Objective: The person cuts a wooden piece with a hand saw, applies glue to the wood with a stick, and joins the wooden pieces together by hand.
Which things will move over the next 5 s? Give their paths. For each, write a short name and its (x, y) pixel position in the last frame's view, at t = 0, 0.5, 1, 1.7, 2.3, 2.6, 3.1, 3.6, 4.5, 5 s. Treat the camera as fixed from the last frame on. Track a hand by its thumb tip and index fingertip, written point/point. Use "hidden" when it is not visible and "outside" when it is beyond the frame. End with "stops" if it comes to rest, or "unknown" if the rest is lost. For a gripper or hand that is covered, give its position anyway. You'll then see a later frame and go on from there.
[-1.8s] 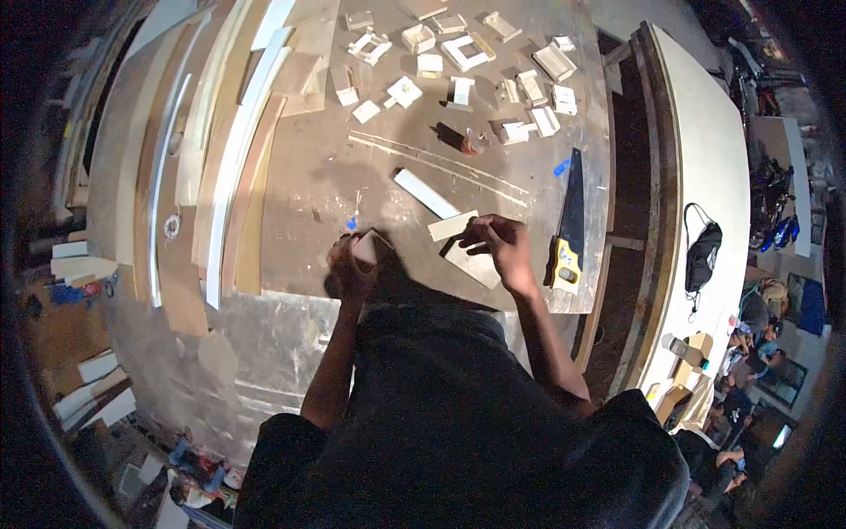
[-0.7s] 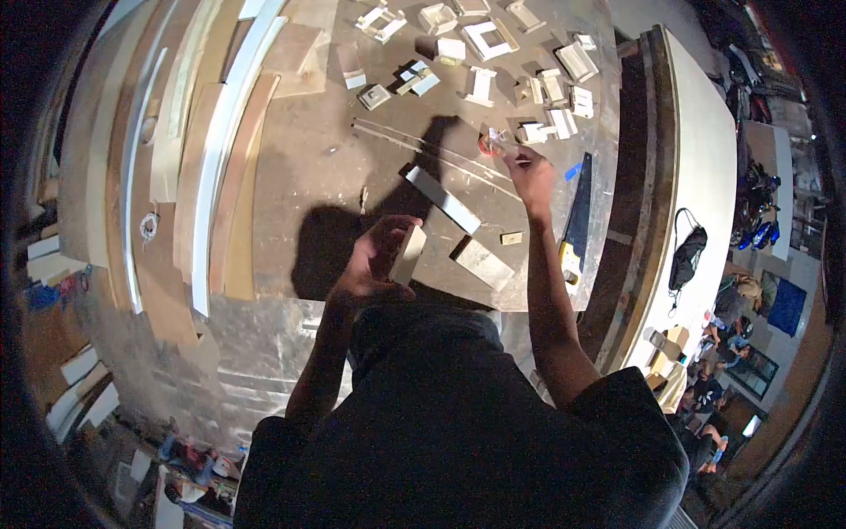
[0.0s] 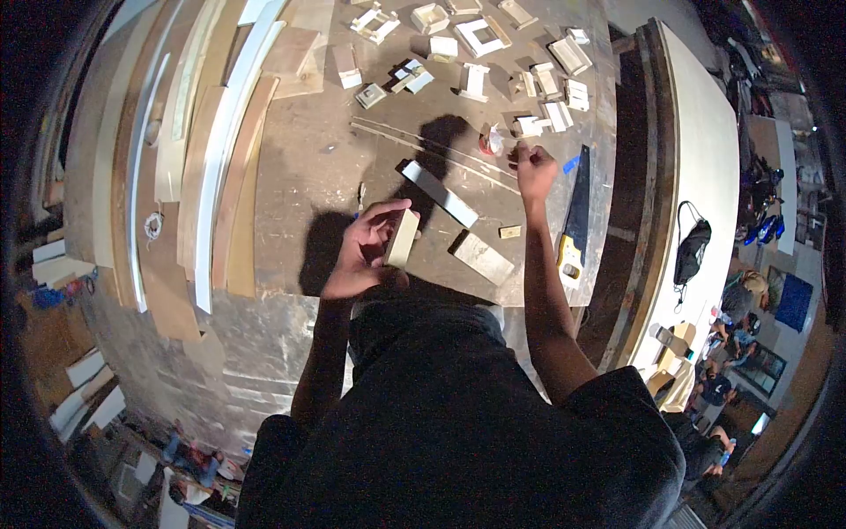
narrow rectangular wooden piece: (402, 238) (408, 244) (392, 230) (395, 230) (393, 233) (390, 232) (389, 232) (390, 232) (394, 233) (455, 265)
flat wooden glue stick: (509, 144) (512, 150) (501, 148) (506, 150) (505, 150) (507, 149) (514, 146) (515, 147) (540, 158) (562, 264)
left hand: (406, 289)/(405, 200) (416, 292)/(410, 206) (401, 274)/(394, 194) (405, 276)/(399, 195) (401, 278)/(397, 196) stops
right hand: (521, 143)/(516, 154) (520, 158)/(517, 156) (511, 151)/(508, 152) (514, 152)/(519, 155) (512, 152)/(519, 156) (514, 148)/(520, 147) (518, 145)/(522, 147) (522, 148)/(532, 146) (565, 165)/(569, 171) (581, 288)/(600, 290)

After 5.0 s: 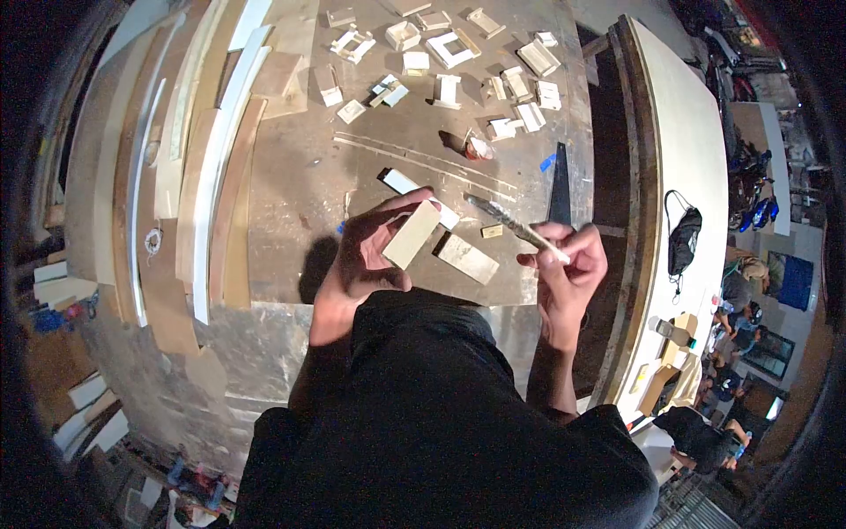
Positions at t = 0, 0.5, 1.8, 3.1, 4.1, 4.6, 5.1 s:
narrow rectangular wooden piece: (412, 234) (462, 268) (503, 301) (506, 337) (500, 344) (503, 344) (495, 335)
flat wooden glue stick: (518, 229) (513, 301) (544, 340) (566, 314) (550, 301) (559, 297) (569, 306)
left hand: (406, 292)/(420, 194) (429, 324)/(463, 222) (489, 366)/(508, 236) (490, 394)/(520, 274) (481, 402)/(512, 279) (484, 392)/(521, 290) (478, 389)/(510, 278)
right hand: (540, 250)/(561, 251) (534, 330)/(541, 320) (569, 391)/(575, 365) (602, 313)/(615, 295) (592, 309)/(597, 302) (580, 302)/(592, 284) (582, 305)/(587, 298)

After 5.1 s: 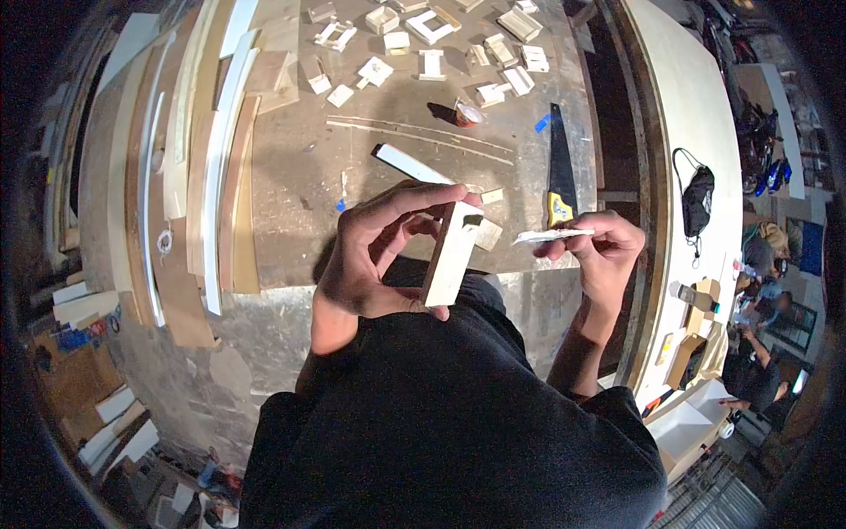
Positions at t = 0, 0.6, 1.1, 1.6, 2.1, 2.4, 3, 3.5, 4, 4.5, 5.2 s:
narrow rectangular wooden piece: (452, 254) (448, 239) (450, 234) (449, 227) (443, 224) (438, 226) (433, 230) (453, 268) (450, 272) (451, 266) (441, 234)
flat wooden glue stick: (553, 235) (524, 221) (527, 220) (509, 226) (505, 237) (501, 212) (503, 216) (522, 236) (520, 252) (534, 230) (500, 250)
left hand: (445, 322)/(458, 187) (445, 324)/(444, 164) (449, 313)/(439, 160) (457, 304)/(441, 159) (452, 301)/(433, 156) (449, 301)/(432, 158) (437, 305)/(425, 162) (440, 323)/(464, 208) (439, 330)/(459, 217) (446, 336)/(451, 199) (451, 316)/(431, 161)
right hand: (567, 233)/(572, 225) (534, 255)/(558, 238) (535, 252)/(556, 236) (534, 256)/(541, 237) (534, 260)/(534, 242) (531, 246)/(534, 225) (535, 240)/(539, 226) (549, 206)/(554, 238) (529, 213)/(542, 241) (559, 206)/(548, 237) (513, 275)/(530, 253)

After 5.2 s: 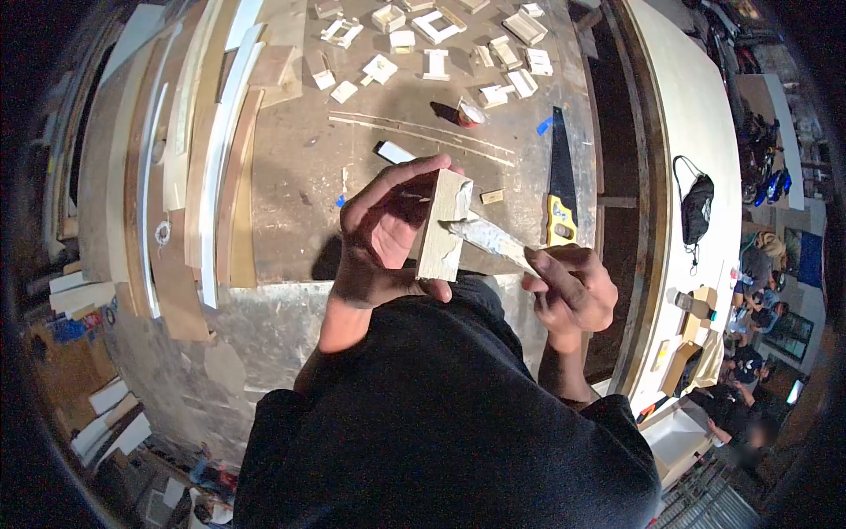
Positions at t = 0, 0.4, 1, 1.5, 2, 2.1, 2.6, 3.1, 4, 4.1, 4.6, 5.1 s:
narrow rectangular wooden piece: (444, 225) (433, 227) (418, 229) (403, 228) (396, 218) (394, 216) (389, 220) (396, 219) (427, 256) (437, 270) (457, 301) (466, 289)
flat wooden glue stick: (502, 245) (519, 209) (504, 224) (483, 219) (461, 242) (461, 263) (472, 260) (477, 258) (522, 251) (528, 232) (536, 261) (536, 256)
right hand: (515, 270)/(532, 248) (528, 240)/(546, 224) (519, 246)/(531, 230) (500, 256)/(517, 232) (487, 274)/(503, 247) (481, 285)/(495, 260) (489, 287)/(500, 272) (498, 290)/(501, 285) (533, 283)/(549, 257) (544, 264)/(559, 243) (549, 291)/(562, 270) (555, 286)/(567, 264)

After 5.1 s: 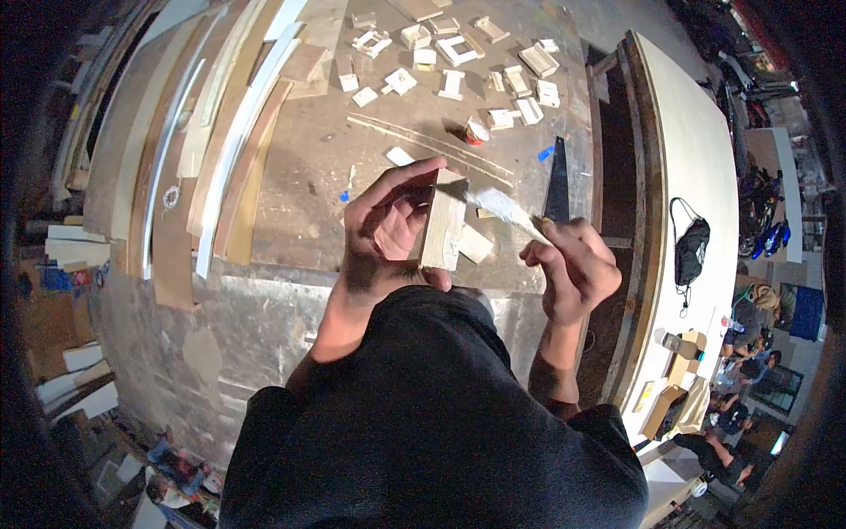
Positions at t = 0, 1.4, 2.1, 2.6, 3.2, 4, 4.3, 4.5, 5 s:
narrow rectangular wooden piece: (444, 221) (457, 161) (342, 148) (295, 138) (294, 137) (306, 167) (277, 208) (256, 222) (238, 197)
flat wooden glue stick: (513, 216) (517, 181) (423, 131) (373, 172) (365, 136) (494, 129) (479, 127) (475, 130) (455, 120)
left hand: (450, 289)/(434, 156) (478, 209)/(434, 121) (350, 198)/(336, 110) (297, 179)/(295, 109) (293, 178)/(294, 108) (325, 208)/(299, 136) (294, 235)/(267, 183) (268, 243)/(249, 202) (244, 217)/(234, 177)
right hand: (531, 247)/(542, 226) (540, 195)/(541, 176) (441, 144)/(437, 131) (393, 185)/(392, 167) (380, 148)/(375, 139) (507, 138)/(509, 134) (494, 131)/(495, 128) (484, 132)/(489, 135) (377, 217)/(371, 181)

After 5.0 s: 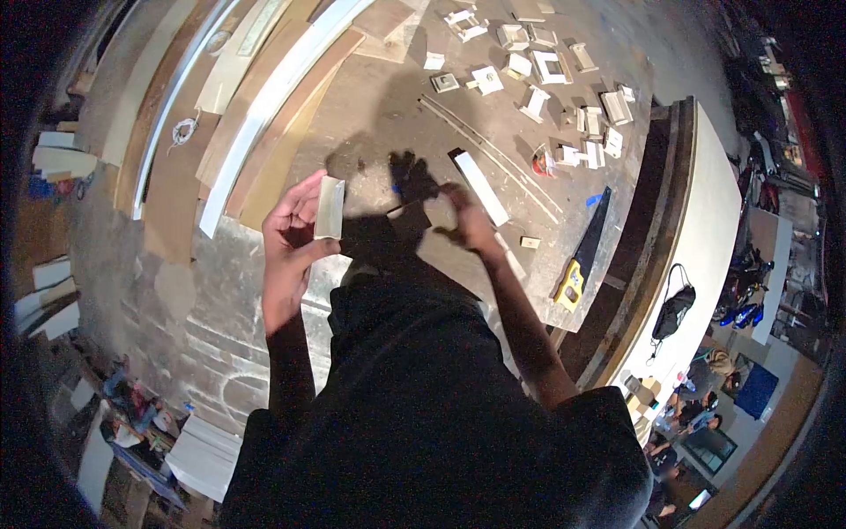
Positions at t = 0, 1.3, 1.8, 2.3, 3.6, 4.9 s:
narrow rectangular wooden piece: (329, 209) (376, 246) (413, 265) (433, 274) (430, 248) (441, 252)
square wooden block: (408, 221) (444, 258) (471, 286) (490, 292) (531, 247) (542, 277)
left hand: (343, 246)/(319, 171) (381, 298)/(371, 189) (414, 324)/(424, 203) (430, 341)/(443, 211) (426, 318)/(434, 181) (441, 318)/(442, 182)
right hand: (438, 229)/(443, 190) (432, 317)/(462, 210) (445, 337)/(488, 231) (459, 341)/(504, 240) (568, 289)/(541, 194) (538, 334)/(567, 202)

